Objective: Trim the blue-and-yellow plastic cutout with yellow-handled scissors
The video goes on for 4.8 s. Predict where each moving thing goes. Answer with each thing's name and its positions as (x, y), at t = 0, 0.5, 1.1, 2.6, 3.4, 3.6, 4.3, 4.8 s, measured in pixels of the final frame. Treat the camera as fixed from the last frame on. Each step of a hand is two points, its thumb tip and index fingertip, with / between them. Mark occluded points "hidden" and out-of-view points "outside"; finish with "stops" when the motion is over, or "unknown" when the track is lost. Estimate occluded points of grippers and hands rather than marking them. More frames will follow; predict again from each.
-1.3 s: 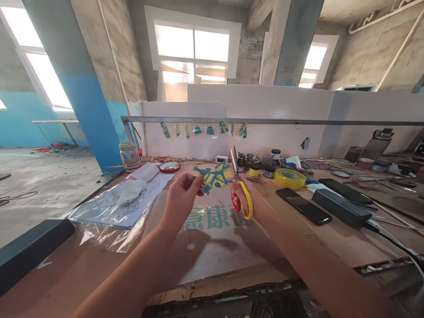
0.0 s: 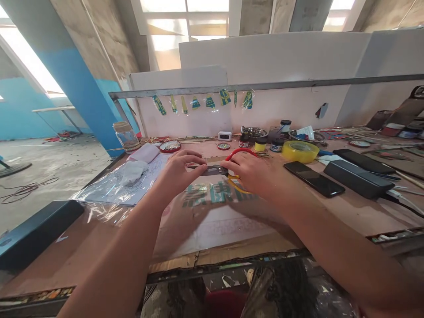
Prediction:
yellow-handled scissors: (229, 172) (232, 164) (234, 157) stops
left hand: (207, 166)/(206, 166) (189, 155)/(192, 159) (208, 188)/(205, 189) (204, 184)/(206, 184) (206, 175)/(205, 178) (210, 177)/(209, 180) (213, 174)/(212, 176) (211, 173)/(208, 173)
right hand: (238, 168)/(222, 166) (243, 166)/(230, 158) (240, 165)/(231, 150) stops

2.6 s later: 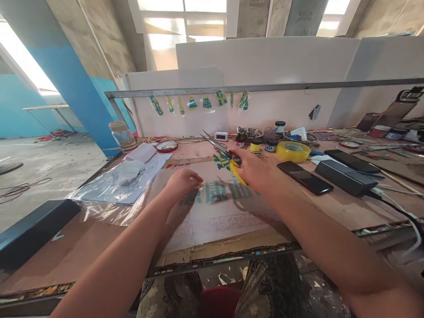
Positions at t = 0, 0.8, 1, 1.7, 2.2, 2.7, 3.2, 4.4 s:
left hand: (200, 183)/(201, 183) (202, 175)/(201, 177) (205, 176)/(204, 179) (208, 174)/(207, 175) (206, 173)/(204, 173) (205, 173)/(202, 171) (203, 173)/(201, 173) (202, 188)/(200, 189)

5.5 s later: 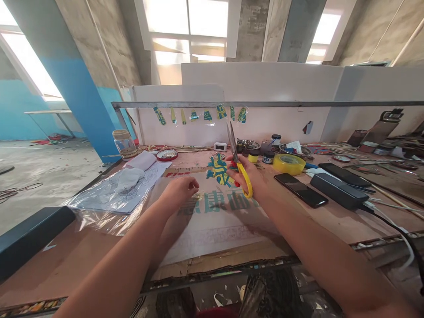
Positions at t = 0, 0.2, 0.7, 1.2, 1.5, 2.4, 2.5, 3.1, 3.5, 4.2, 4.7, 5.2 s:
left hand: (197, 189)/(197, 190) (200, 178)/(201, 184) (197, 194)/(197, 197) (194, 194)/(192, 196) (198, 181)/(198, 181) (205, 176)/(204, 179) (205, 180)/(206, 180) (198, 194)/(198, 195) (197, 194)/(196, 194) (198, 195)/(194, 196) (210, 176)/(209, 178) (201, 199)/(198, 202)

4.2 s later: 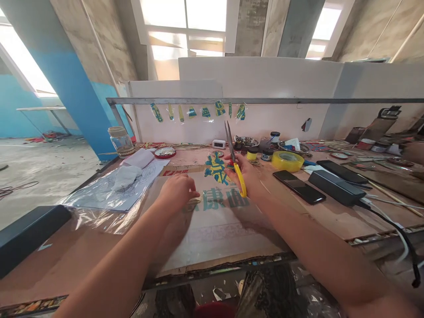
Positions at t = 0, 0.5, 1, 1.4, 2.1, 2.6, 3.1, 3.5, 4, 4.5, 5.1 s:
yellow-handled scissors: (235, 163) (237, 162) (241, 159) (240, 160) (241, 159) (234, 161) (232, 175) (238, 169) (235, 177) stops
blue-and-yellow plastic cutout: (216, 167) (217, 165) (221, 163) (220, 164) (222, 164) (220, 163) (222, 179) (238, 193) stops
left hand: (196, 192)/(192, 193) (207, 173)/(206, 176) (199, 196)/(196, 199) (198, 195)/(195, 189) (193, 204)/(198, 199) (208, 180)/(214, 177) (199, 171)/(204, 171) (196, 167)/(203, 171) (192, 164)/(210, 172) (186, 172)/(184, 164) (186, 190)/(183, 186)
right hand: (224, 171)/(225, 161) (224, 170)/(226, 159) (228, 166)/(230, 159) (227, 167)/(229, 160) (227, 167)/(228, 158) (227, 168)/(225, 159) (224, 175)/(223, 169) (236, 176)/(236, 164) (210, 170)/(209, 166) (203, 179)/(203, 181) (202, 187)/(201, 186)

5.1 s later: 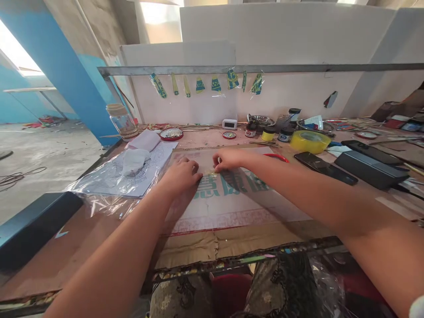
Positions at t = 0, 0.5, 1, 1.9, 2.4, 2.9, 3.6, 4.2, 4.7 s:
yellow-handled scissors: (275, 158) (275, 158) (273, 161) hidden hidden hidden hidden (292, 157) (296, 158)
blue-and-yellow plastic cutout: (271, 176) (271, 176) (271, 176) (251, 150) (236, 130) (245, 148) (214, 114) (226, 122) (228, 123)
left hand: (200, 173)/(196, 169) (202, 170)/(197, 174) (234, 177)/(229, 176) (249, 156)/(240, 161) (224, 145)/(221, 149) (232, 154)/(230, 154) (213, 133)/(209, 148) (226, 144)/(217, 154) (227, 146)/(219, 155)
right hand: (217, 170)/(216, 168) (266, 153)/(267, 150) (260, 168)/(252, 157) (258, 149)/(266, 130) (302, 122)/(282, 134) unknown

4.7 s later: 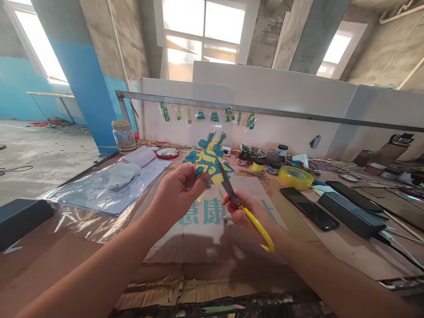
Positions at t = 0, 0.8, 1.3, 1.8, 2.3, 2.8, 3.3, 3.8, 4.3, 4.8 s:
blue-and-yellow plastic cutout: (209, 158) (209, 158) (208, 157) (208, 157) (214, 166) (213, 165) (215, 167) (213, 171) (210, 176) (207, 202)
left hand: (209, 176)/(201, 184) (209, 175)/(202, 182) (208, 174)/(202, 182) (208, 173)/(202, 181) (213, 182)/(206, 190) (212, 181)/(203, 191) (215, 182)/(207, 191) (219, 186)/(217, 188) (208, 172)/(201, 152) (218, 184)/(213, 191)
right hand: (231, 212)/(224, 208) (229, 210)/(226, 208) (226, 211)/(225, 208) (228, 210)/(225, 208) (236, 213)/(224, 206) (236, 217)/(222, 206) (237, 213)/(226, 206) (243, 212)/(228, 205) (240, 211)/(227, 207) (240, 215)/(225, 209)

